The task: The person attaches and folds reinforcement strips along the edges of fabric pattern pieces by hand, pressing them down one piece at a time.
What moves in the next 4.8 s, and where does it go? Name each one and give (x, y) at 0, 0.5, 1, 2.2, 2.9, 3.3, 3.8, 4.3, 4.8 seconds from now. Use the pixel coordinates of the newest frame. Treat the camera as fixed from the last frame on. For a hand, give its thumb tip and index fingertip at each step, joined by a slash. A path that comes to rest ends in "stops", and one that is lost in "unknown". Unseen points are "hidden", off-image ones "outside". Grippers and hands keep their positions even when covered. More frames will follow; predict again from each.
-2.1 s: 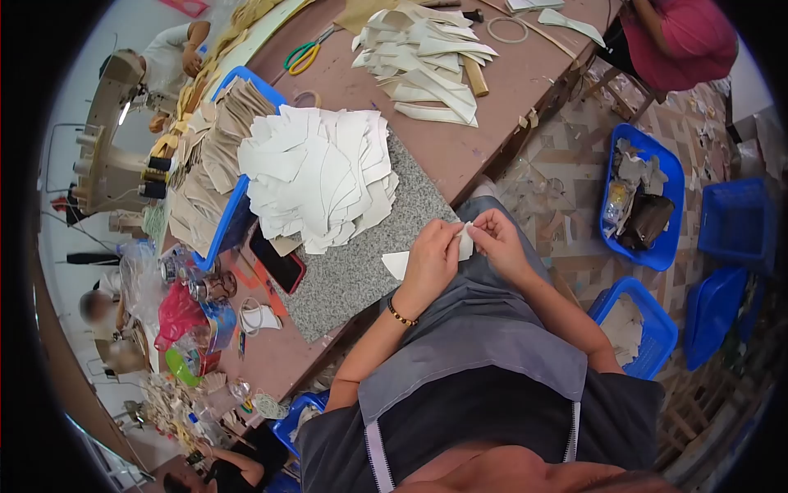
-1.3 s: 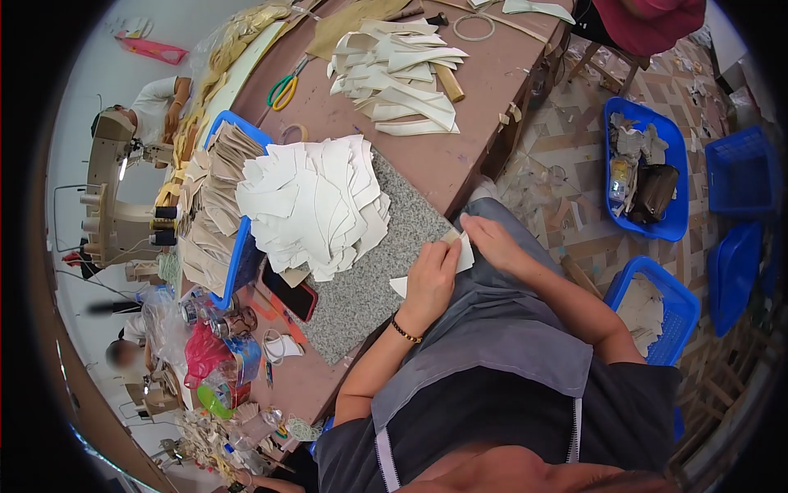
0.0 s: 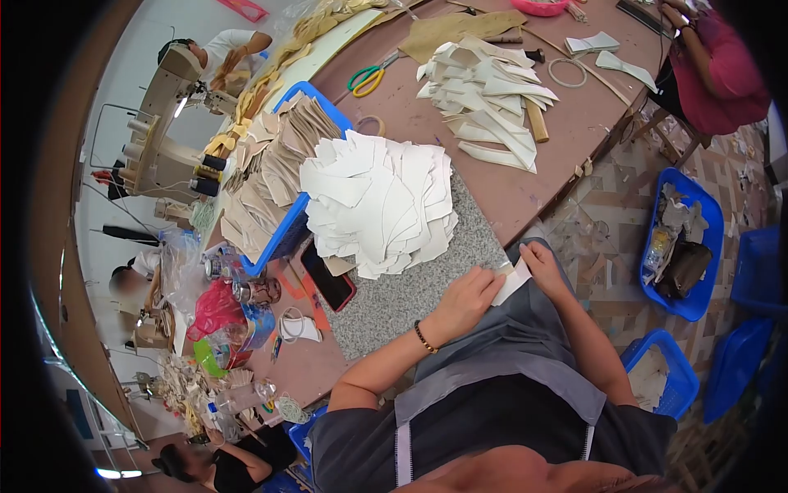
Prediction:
white fabric pattern piece: (510, 282) (515, 274) (528, 261) (510, 282) (506, 283) (502, 286) (519, 275) (530, 175) (523, 129)
left hand: (487, 295)/(501, 278) (488, 293)/(505, 275) (505, 296)/(509, 270) (498, 292)/(512, 278) (492, 291)/(509, 277) (479, 295)/(499, 281) (499, 286)/(514, 269) (385, 200)/(372, 191) (378, 219)/(369, 201)
right hand: (520, 246)/(525, 262) (520, 243)/(524, 257) (546, 257)/(541, 268) (514, 262)/(521, 272) (514, 251)/(518, 261) (518, 248)/(523, 259) (525, 244)/(529, 254) (570, 152)/(563, 155) (512, 224)/(517, 214)

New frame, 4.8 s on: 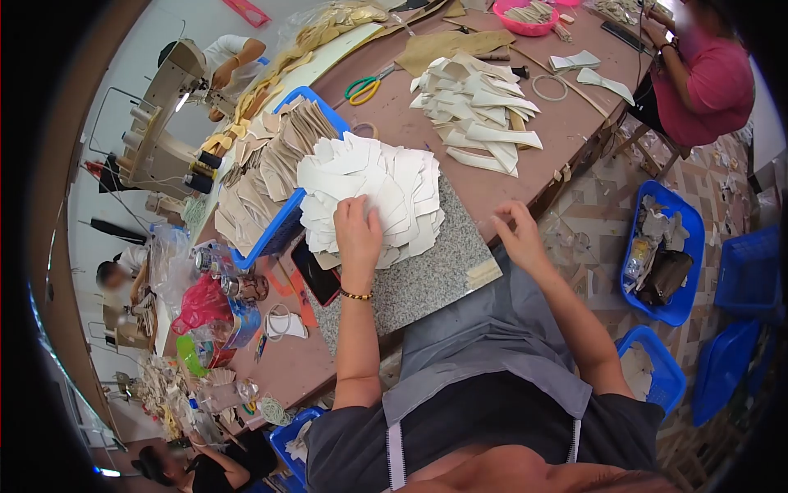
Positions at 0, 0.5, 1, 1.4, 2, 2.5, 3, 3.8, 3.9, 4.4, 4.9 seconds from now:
white fabric pattern piece: (384, 200) (395, 186) (494, 279) (494, 279) (493, 281) (492, 279) (494, 273) (500, 267) (500, 266) (508, 259) (515, 250)
left hand: (370, 213)/(363, 195) (374, 208)/(378, 183) (493, 269)/(495, 252) (487, 276)/(495, 264) (479, 286)/(495, 268) (473, 288)/(487, 270) (470, 284)/(487, 269) (472, 284)/(489, 267) (469, 286)/(486, 268) (490, 285)/(494, 262) (491, 288)/(493, 263)
right hand: (495, 220)/(499, 212) (495, 245)/(497, 244) (499, 267)/(496, 266) (501, 262)/(498, 265) (496, 254)/(501, 267) (499, 252)/(502, 264) (500, 248)/(503, 258) (504, 244)/(507, 252) (508, 242)/(510, 251) (518, 236)/(516, 247) (533, 255)/(536, 255)

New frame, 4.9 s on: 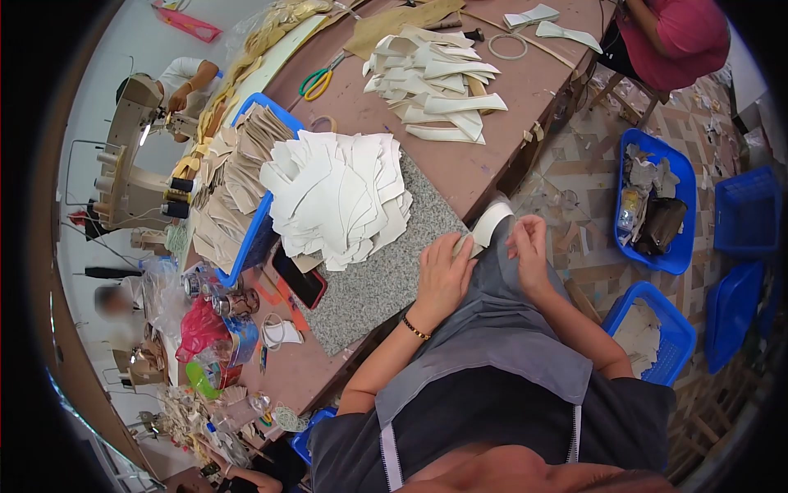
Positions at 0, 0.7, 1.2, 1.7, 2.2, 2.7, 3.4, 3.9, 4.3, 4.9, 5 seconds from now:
white fabric pattern piece: (489, 223) (471, 260) (474, 252) (475, 252) (466, 260) (475, 255) (488, 156) (446, 101) stops
white fabric pattern piece: hidden hidden hidden hidden hidden hidden (313, 171) (410, 236) (472, 255) stops
left hand: (472, 265)/(470, 239) (457, 266)/(459, 252) (466, 256)/(470, 241) (458, 267)/(470, 247) (449, 272)/(462, 251) (450, 268)/(464, 248) (322, 179)/(306, 161) (398, 241)/(402, 225) (470, 249)/(470, 235) (454, 270)/(465, 249) (453, 270)/(467, 249)
right hand: (511, 224)/(515, 223) (480, 252)/(479, 251) (480, 236)/(481, 240) (473, 227)/(479, 238) (479, 223)/(485, 233) (483, 218)/(488, 228) (524, 120)/(516, 130) (468, 212)/(465, 205) (480, 232)/(480, 236) (472, 229)/(479, 237) (473, 228)/(479, 237)

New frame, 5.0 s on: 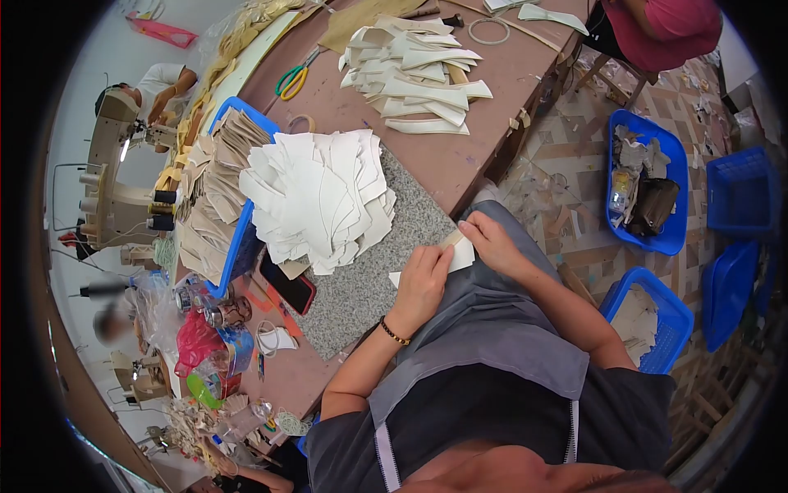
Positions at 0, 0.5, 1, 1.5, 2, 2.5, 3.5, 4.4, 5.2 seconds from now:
white fabric pattern piece: (459, 256) (461, 248) (467, 242) (470, 234) (471, 222) (467, 290) (467, 245) (465, 250) (487, 195)
left hand: (442, 268)/(455, 246) (441, 263)/(452, 244) (443, 260)/(457, 238) (447, 259)/(458, 236) (463, 260)/(458, 236) (458, 294)/(457, 282) (453, 265)/(462, 239) (444, 267)/(457, 245) (423, 232)/(408, 207)
right hand: (461, 223)/(468, 232) (467, 214)/(474, 220) (470, 208)/(476, 214) (474, 204)/(482, 208) (504, 206)/(493, 222) (473, 282)/(475, 278) (462, 221)/(472, 231) (468, 211)/(471, 224) (517, 159)/(513, 166)

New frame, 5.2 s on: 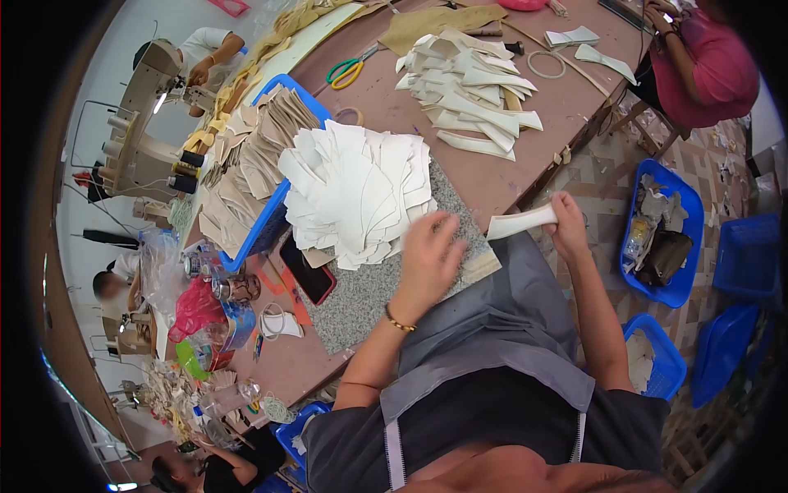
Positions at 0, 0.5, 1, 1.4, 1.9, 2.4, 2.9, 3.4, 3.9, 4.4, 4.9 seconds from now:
white fabric pattern piece: (522, 222) (484, 115) stops
white fabric pattern piece: hidden hidden hidden hidden hidden hidden hidden hidden (456, 237) (493, 277) (494, 279)
left hand: (462, 246)/(453, 219) (350, 181)/(335, 177) (368, 190)/(359, 191) (393, 203)/(384, 191) (417, 211)/(403, 192) (420, 214)/(403, 188) (413, 189)/(411, 189) (403, 186)/(406, 180) (460, 251)/(460, 235) (489, 271)/(489, 257) (488, 275)/(498, 260)
right hand: (556, 193)/(550, 199) (513, 156)/(517, 147) (487, 237)/(487, 230) (465, 255)/(465, 236) (459, 260)/(458, 237) (423, 205)/(429, 184) (439, 224)/(439, 211) (433, 232)/(438, 226) (462, 237)/(462, 236) (500, 259)/(499, 259) (501, 254)/(501, 260)

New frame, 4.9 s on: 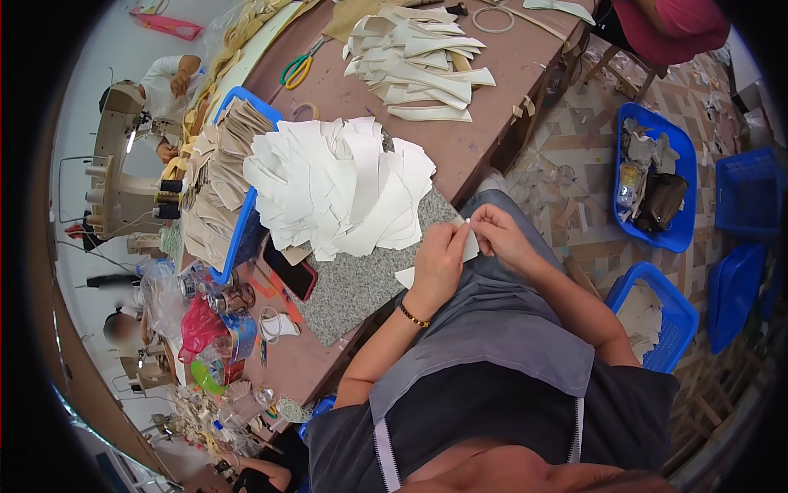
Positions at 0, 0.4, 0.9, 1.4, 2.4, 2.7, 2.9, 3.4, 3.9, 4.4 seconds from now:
white fabric pattern piece: (467, 246) (466, 246) (467, 244) (462, 242) (473, 229) (477, 221) (484, 212) (469, 280) (467, 237) (466, 236)
left hand: (459, 244)/(465, 226) (454, 247)/(462, 226) (449, 253)/(462, 228) (438, 260)/(450, 237) (445, 249)/(456, 227) (449, 249)/(457, 225) (461, 248)/(459, 221) (460, 283)/(459, 260) (459, 241)/(461, 227) (451, 255)/(460, 231)
right hand: (470, 219)/(472, 226) (462, 210)/(470, 223) (460, 207)/(470, 226) (464, 204)/(472, 223) (475, 193)/(481, 211) (478, 190)/(485, 207) (505, 185)/(502, 201) (467, 283)/(469, 272) (471, 222)/(472, 227) (462, 213)/(471, 221)

